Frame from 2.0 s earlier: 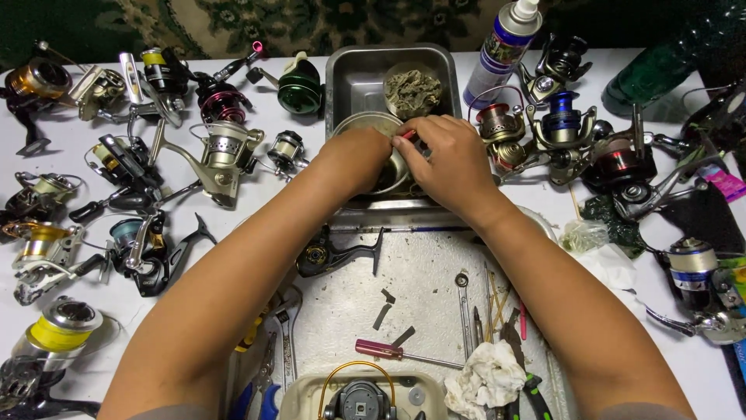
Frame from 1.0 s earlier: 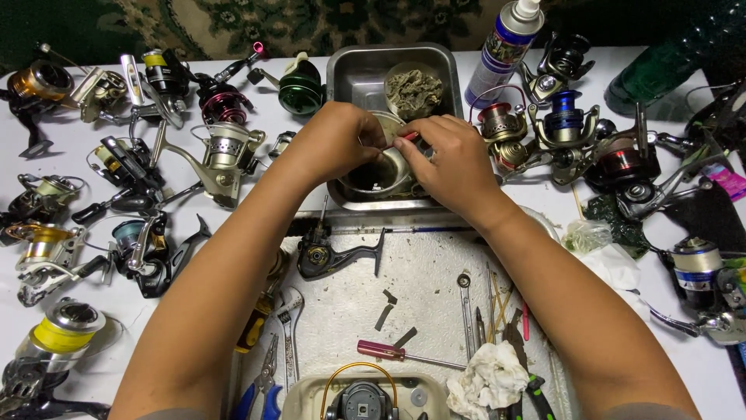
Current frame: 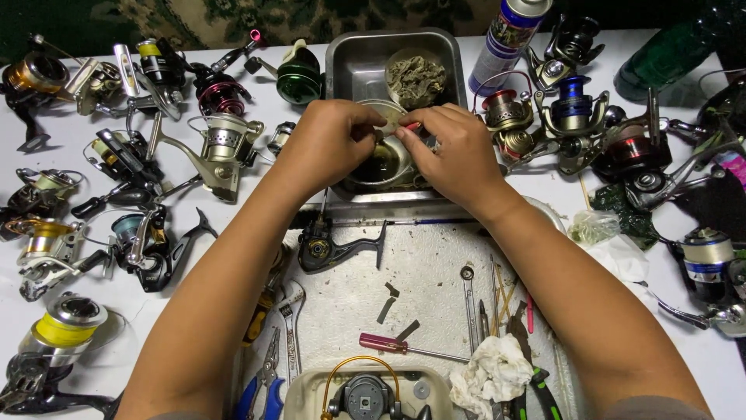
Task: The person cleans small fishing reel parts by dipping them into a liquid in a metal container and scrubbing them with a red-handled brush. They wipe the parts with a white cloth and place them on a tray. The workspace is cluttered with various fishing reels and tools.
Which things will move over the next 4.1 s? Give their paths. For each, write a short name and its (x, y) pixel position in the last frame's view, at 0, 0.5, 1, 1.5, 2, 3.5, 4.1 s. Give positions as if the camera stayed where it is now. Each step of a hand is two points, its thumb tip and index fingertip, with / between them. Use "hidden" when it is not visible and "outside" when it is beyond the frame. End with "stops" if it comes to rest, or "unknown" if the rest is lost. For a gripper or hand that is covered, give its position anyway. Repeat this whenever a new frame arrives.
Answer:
red-handled brush: (411, 126) (411, 122) (407, 125) (410, 124) (413, 122) (417, 109) (401, 127)
small beige washer: (388, 125) hidden hidden hidden (381, 139) (362, 117) (365, 122)
left hand: (367, 138)/(383, 125) (377, 148)/(386, 137) (371, 138)/(382, 128) (377, 154)/(389, 146) (380, 152)/(388, 125) (366, 129)/(365, 99) (367, 131)/(372, 103)
right hand: (402, 127)/(399, 123) (399, 122)/(399, 118) (398, 124)/(393, 120) (403, 124)/(395, 115) (401, 124)/(402, 120) (424, 113)/(426, 110) (407, 126)/(408, 121)

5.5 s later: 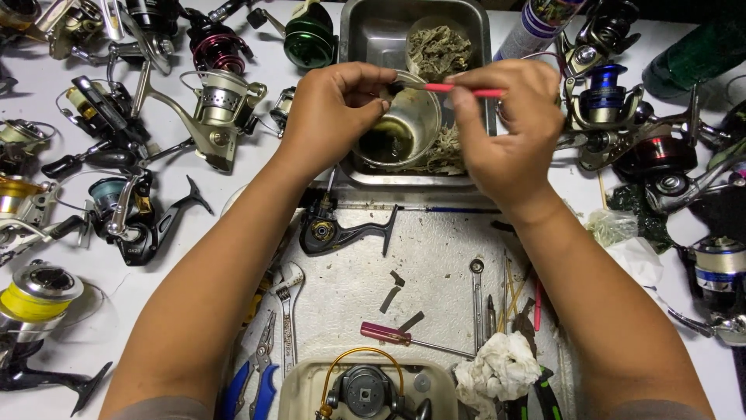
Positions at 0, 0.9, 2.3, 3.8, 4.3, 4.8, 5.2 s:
red-handled brush: (448, 87) (454, 86) (455, 89) (429, 117) stops
crumpled white cloth: (499, 370) (499, 370) (499, 370) (497, 387) (438, 171) (405, 130) (401, 130)
right hand: (460, 92)/(459, 92) (465, 86)/(467, 84) (467, 89)/(464, 85) (528, 375)/(503, 346) (480, 153)/(477, 150) (422, 93)/(428, 80) (420, 86)/(421, 74)

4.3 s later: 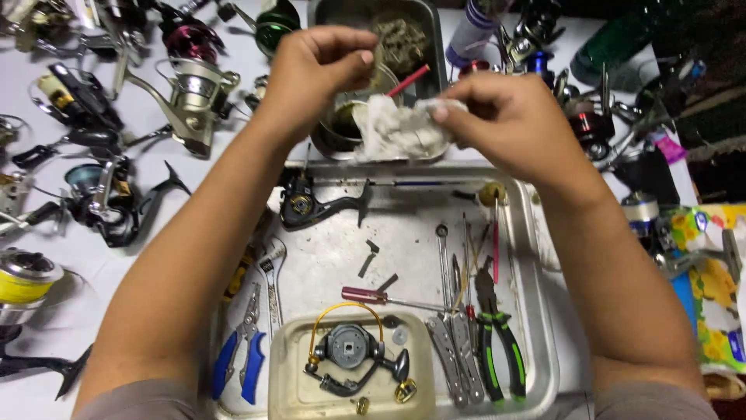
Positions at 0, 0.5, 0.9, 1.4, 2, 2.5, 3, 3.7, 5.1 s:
crumpled white cloth: (400, 128) (368, 95) (364, 94) (365, 84) (364, 72) (368, 80) (373, 77) (373, 87) (377, 85)
left hand: (372, 57)/(375, 40) (361, 57)/(376, 50) (377, 82)/(379, 45) (377, 62)/(363, 8) (374, 45)/(376, 41) (378, 57)/(367, 34) (374, 56)/(370, 25) (379, 55)/(380, 56) (378, 59)/(379, 54)
right hand: (434, 114)/(431, 113) (383, 66)/(387, 55) (381, 61)/(381, 50) (375, 62)/(376, 38) (374, 47)/(376, 49) (381, 51)/(379, 39) (381, 57)/(377, 47) (379, 68)/(378, 77) (388, 63)/(389, 55)

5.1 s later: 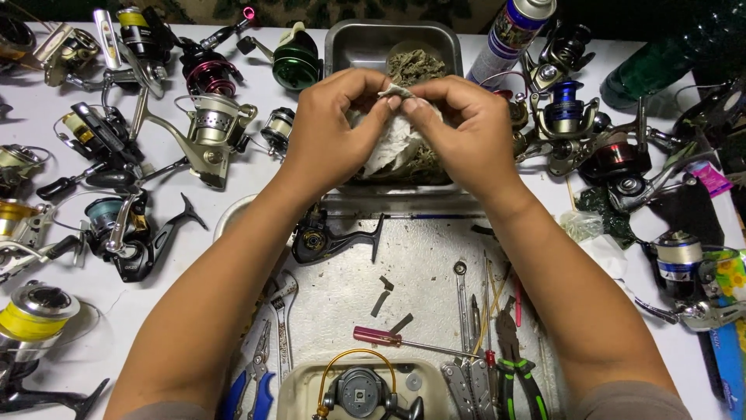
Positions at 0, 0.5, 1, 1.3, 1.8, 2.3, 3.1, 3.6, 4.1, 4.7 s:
crumpled white cloth: (393, 135) (392, 144) (396, 144) (397, 141) (397, 139) (394, 131) (404, 138) (407, 140) (394, 128) (409, 156)
small beige washer: hidden hidden hidden hidden hidden hidden hidden hidden (433, 95) (450, 294)
left hand: (395, 102)/(395, 95) (394, 113)/(393, 110) (393, 118)/(397, 114) (395, 123)/(401, 115) (404, 119)/(399, 113) (388, 97)/(399, 86) (395, 101)/(403, 92) (391, 104)/(402, 96) (367, 87)/(376, 96) (381, 143)/(380, 153)
right hand: (405, 105)/(406, 95) (403, 108)/(402, 101) (400, 105)/(399, 99) (408, 101)/(408, 98) (408, 104)/(406, 97) (414, 102)/(427, 87) (420, 96)/(420, 88) (409, 103)/(415, 100) (440, 98)/(442, 98) (456, 300)/(444, 287)

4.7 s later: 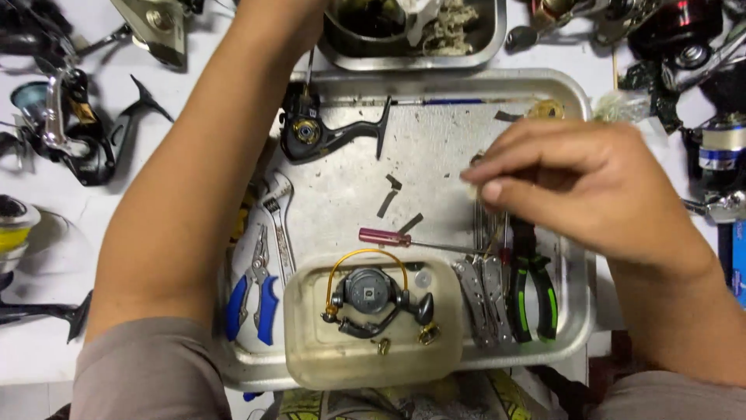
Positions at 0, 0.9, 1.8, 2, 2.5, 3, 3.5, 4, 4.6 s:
crumpled white cloth: (422, 14) outside (458, 218) stops
small beige washer: (472, 190) (415, 276) stops
left hand: outside/(383, 9) outside (350, 9)/(357, 18) (353, 16)/(360, 20) (355, 8)/(368, 16) outside outside outside outside
right hand: (483, 195)/(470, 179) (452, 165)/(454, 135) (479, 116)/(472, 112) (482, 51)/(476, 36) (474, 30)/(472, 16) (446, 142)/(445, 138) outside outside outside

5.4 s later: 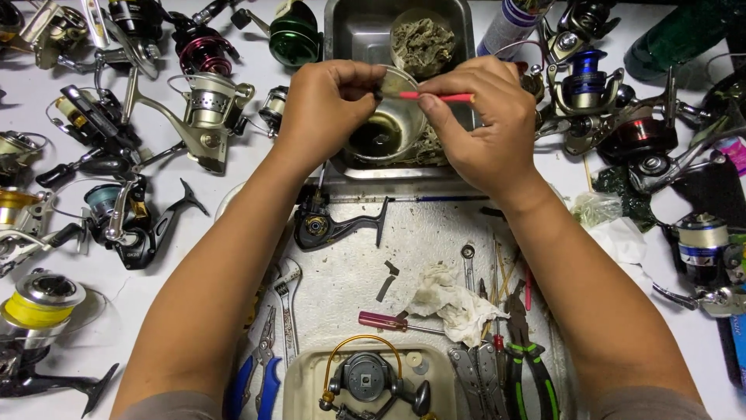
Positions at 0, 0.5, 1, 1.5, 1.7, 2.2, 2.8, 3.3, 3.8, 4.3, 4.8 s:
red-handled brush: (427, 97) (433, 95) (453, 79) (446, 89) (438, 87) (444, 89) (449, 81) (462, 109) (463, 66) (489, 119) (489, 119)
small dark reel part: (378, 91) (383, 92) (390, 88) (389, 95) (384, 89) (386, 91) (385, 89) (386, 87) (393, 91) hidden hidden
left hand: (379, 101)/(387, 71) (381, 102)/(388, 74) (383, 91)/(392, 83) (387, 100)/(391, 83) (385, 103)/(391, 75) (382, 103)/(390, 74) (384, 102)/(390, 71) (385, 91)/(389, 86) (389, 97)/(392, 92) (383, 94)/(360, 108) (389, 85)/(372, 93)
right hand: (424, 92)/(425, 92) (428, 89)/(429, 92) (464, 66)/(461, 71) (448, 79)/(448, 85) (440, 81)/(438, 82) (443, 80)/(442, 85) (455, 71)/(453, 74) (466, 110)/(474, 102) (474, 73)/(472, 66) (458, 228)/(461, 228) (475, 309)/(468, 299)

